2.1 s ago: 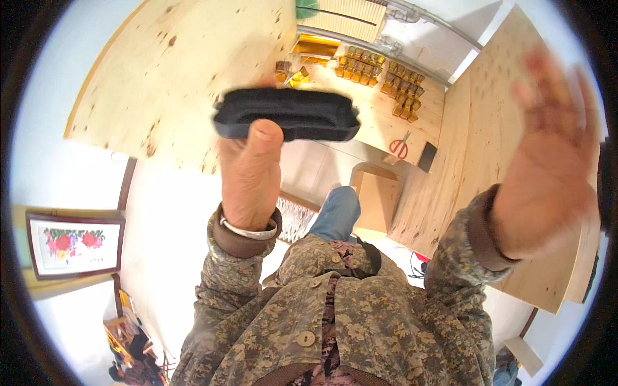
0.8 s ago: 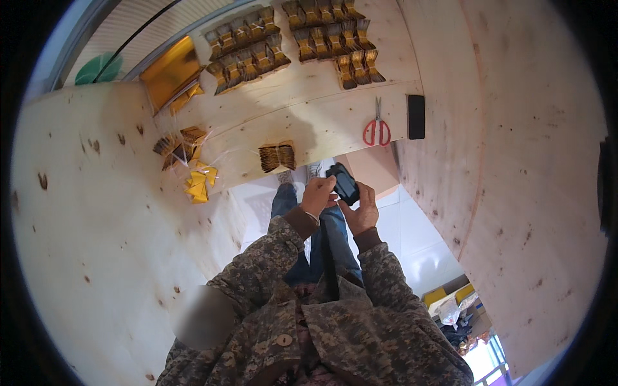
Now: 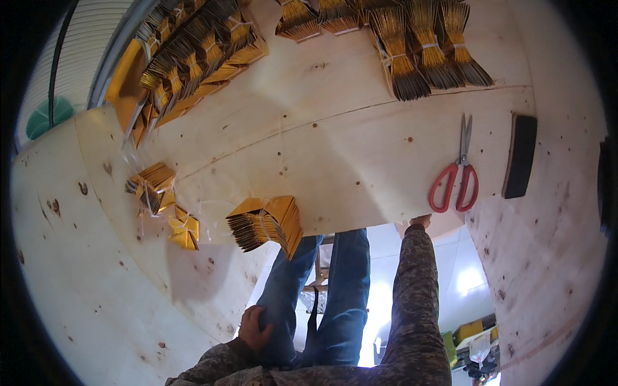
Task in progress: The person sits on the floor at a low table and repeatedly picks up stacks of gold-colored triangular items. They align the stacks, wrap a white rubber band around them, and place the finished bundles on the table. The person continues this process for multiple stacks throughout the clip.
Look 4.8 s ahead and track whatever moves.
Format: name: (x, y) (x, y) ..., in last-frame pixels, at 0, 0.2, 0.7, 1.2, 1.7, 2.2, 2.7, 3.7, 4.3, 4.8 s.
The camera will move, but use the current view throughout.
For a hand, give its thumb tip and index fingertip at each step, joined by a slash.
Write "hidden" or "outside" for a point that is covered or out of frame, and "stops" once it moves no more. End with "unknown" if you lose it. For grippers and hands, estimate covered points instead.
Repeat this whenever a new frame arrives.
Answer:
stack of folded gold paper triangles: (265, 224) (265, 224) (265, 224) (265, 224) (273, 218) (286, 220) (313, 361) (335, 384) (338, 367) (348, 362)
white plastic tie string: (263, 225) (263, 225) (263, 225) (263, 225) (272, 220) (285, 222) (313, 364) (334, 385) (337, 368) (348, 364)
left hand: (272, 325)/(262, 310) (274, 343)/(263, 327) (281, 361)/(280, 355) (271, 263)/(234, 227) (279, 223)/(233, 184) (287, 222)/(256, 191) (312, 347)/(276, 339) (336, 366)/(327, 383) (339, 354)/(315, 355) (344, 356)/(320, 352)
right hand: (413, 207)/(423, 209) (391, 244)/(403, 241) (346, 365)/(349, 361) (334, 270)/(345, 237) (300, 223)/(298, 183) (310, 216)/(301, 194) (331, 367)/(349, 337) (357, 371)/(343, 379) (379, 358)/(338, 360) (395, 356)/(365, 349)

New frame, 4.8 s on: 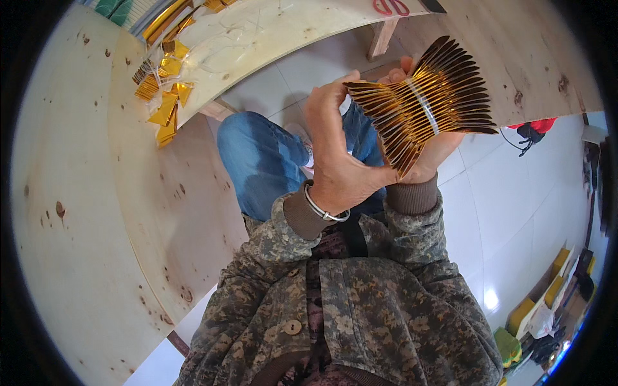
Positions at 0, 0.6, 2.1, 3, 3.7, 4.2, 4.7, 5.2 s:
stack of folded gold paper triangles: (420, 106) (425, 106) (419, 118) (423, 120) (460, 133) (451, 151) (446, 150) (436, 153)
white plastic tie string: (423, 106) (425, 107) hidden hidden (458, 124) (445, 138) (435, 136) (424, 140)
left hand: (414, 166)/(351, 80) (411, 158)/(380, 93) (378, 175)/(345, 47) (395, 156)/(384, 132) (362, 149)/(363, 131) (399, 125)/(406, 115) (411, 128)/(410, 124) (367, 84)/(370, 81)
right hand: (480, 110)/(416, 58) (484, 119)/(422, 67) (477, 129)/(441, 84) (426, 133)/(431, 92) (468, 114)/(444, 102) (471, 131)/(437, 114) (454, 128)/(422, 116) (445, 127)/(415, 120)

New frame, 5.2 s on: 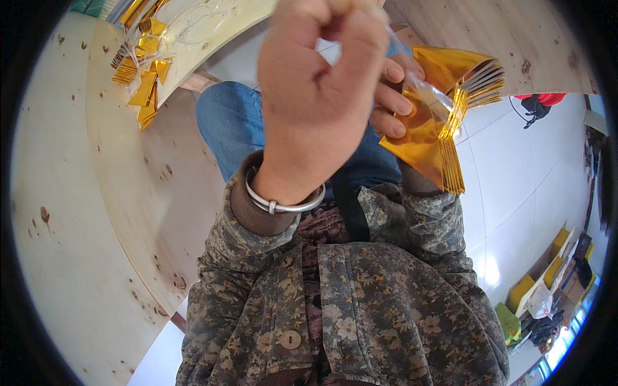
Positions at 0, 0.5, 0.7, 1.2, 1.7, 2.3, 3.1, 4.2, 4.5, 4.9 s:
stack of folded gold paper triangles: (446, 114) (440, 102) (440, 99) (422, 91) (403, 48) (362, 46) (338, 50) (331, 28) (296, 8) (275, 3)
white plastic tie string: (435, 96) (436, 116) (416, 108) (416, 105) (408, 83) (379, 79) (331, 76) (336, 47) (304, 37) (316, 55)
left hand: (359, 21)/(363, 20) (350, 45)/(361, 15) (367, 70)/(368, 37) (390, 95)/(383, 82) (390, 150)/(386, 135) (362, 106)/(281, 51) (344, 103)/(287, 51) (342, 80)/(304, 43) (314, 46)/(284, 27) (293, 38)/(261, 25)
right hand: (457, 83)/(421, 73) (445, 67)/(411, 62) (462, 77)/(405, 57) (461, 67)/(392, 48) (452, 50)/(397, 23) (383, 60)/(319, 29) (414, 35)/(348, 8) (430, 20)/outside (426, 0)/outside (355, 31)/(341, 28)

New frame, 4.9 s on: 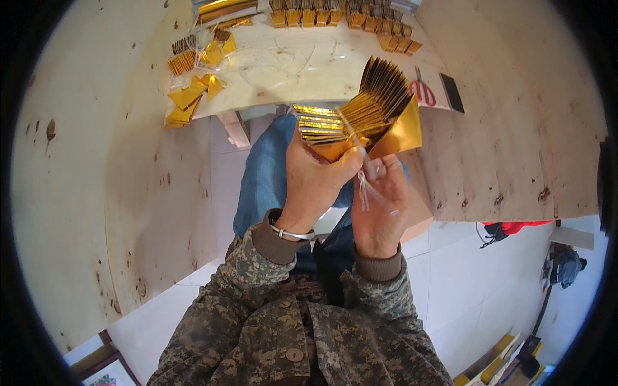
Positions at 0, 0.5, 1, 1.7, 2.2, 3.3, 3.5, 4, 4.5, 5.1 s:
stack of folded gold paper triangles: (359, 118) (363, 133) (328, 111) (228, 152) (219, 167) (356, 107) (357, 92) (354, 83) (354, 80) (369, 85)
white plastic tie string: (365, 169) (371, 189) (359, 173) hidden hidden hidden hidden hidden hidden hidden
left hand: (359, 151)/(341, 126) (360, 159)/(353, 138) (326, 137)/(313, 118) (230, 174)/(222, 158) (219, 185)/(209, 171) (337, 128)/(330, 94) (342, 113)/(338, 74) (341, 98)/(343, 63) (344, 91)/(343, 62) (376, 109)/(339, 60)
right hand: (396, 163)/(387, 155) (395, 183)/(384, 171) (372, 187)/(354, 190) (369, 106)/(366, 106) (171, 19)/(189, 17) (358, 141)/(372, 78) (356, 111)/(370, 77) (353, 100)/(363, 71) (353, 98)/(365, 71) (384, 101)/(376, 89)

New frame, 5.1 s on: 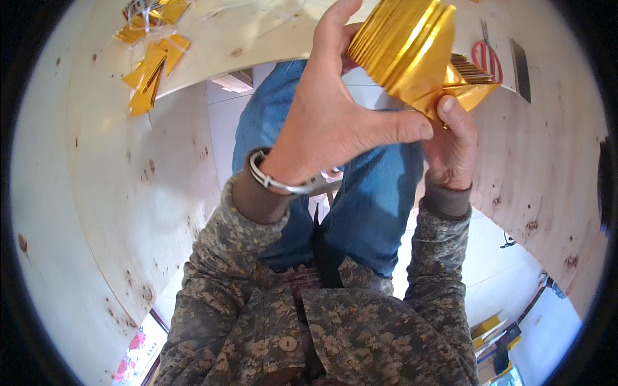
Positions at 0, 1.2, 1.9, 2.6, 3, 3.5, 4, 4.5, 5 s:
stack of folded gold paper triangles: (420, 60) (384, 295) (395, 292) (415, 301) (439, 271) (431, 288) (432, 279) (459, 276) (471, 298)
left hand: (427, 127)/(363, 1) (334, 313)/(326, 204) (343, 282)/(325, 237) (371, 295)/(360, 241) (392, 299)/(377, 246) (394, 299)/(375, 257) (393, 296)/(379, 245) (405, 289)/(410, 255) (403, 306)/(396, 279)
right hand: (444, 98)/(430, 58) (357, 315)/(434, 283) (357, 313)/(455, 271) (392, 349)/(492, 253) (492, 294)/(491, 250) (490, 251)/(471, 268) (492, 259)/(469, 253) (507, 274)/(511, 246) (516, 302)/(532, 246)

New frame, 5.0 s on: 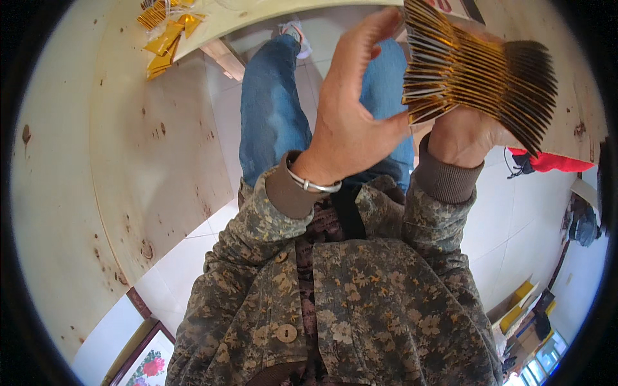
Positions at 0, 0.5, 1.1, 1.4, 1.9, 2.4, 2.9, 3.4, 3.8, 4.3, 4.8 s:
stack of folded gold paper triangles: (476, 75) (473, 40) (450, 34) (458, 28) (465, 43) (472, 49) (419, 38) (389, 24) (390, 42) (391, 64) (382, 94)
left hand: (427, 113)/(380, 13) (450, 99)/outside (437, 106)/outside (438, 116)/(381, 7) (427, 112)/(377, 19) (444, 128)/(389, 27) (413, 110)/outside (381, 56)/outside (375, 65)/(347, 8) (377, 91)/(354, 31) (360, 116)/(358, 45)
right hand: (527, 93)/(497, 41) (493, 46)/outside (487, 31)/outside (486, 38)/outside (525, 68)/(494, 16) (526, 57)/(492, 0) (467, 38)/outside (412, 26)/(390, 10) (441, 51)/(405, 25) (463, 78)/(415, 38) (370, 131)/(417, 57)

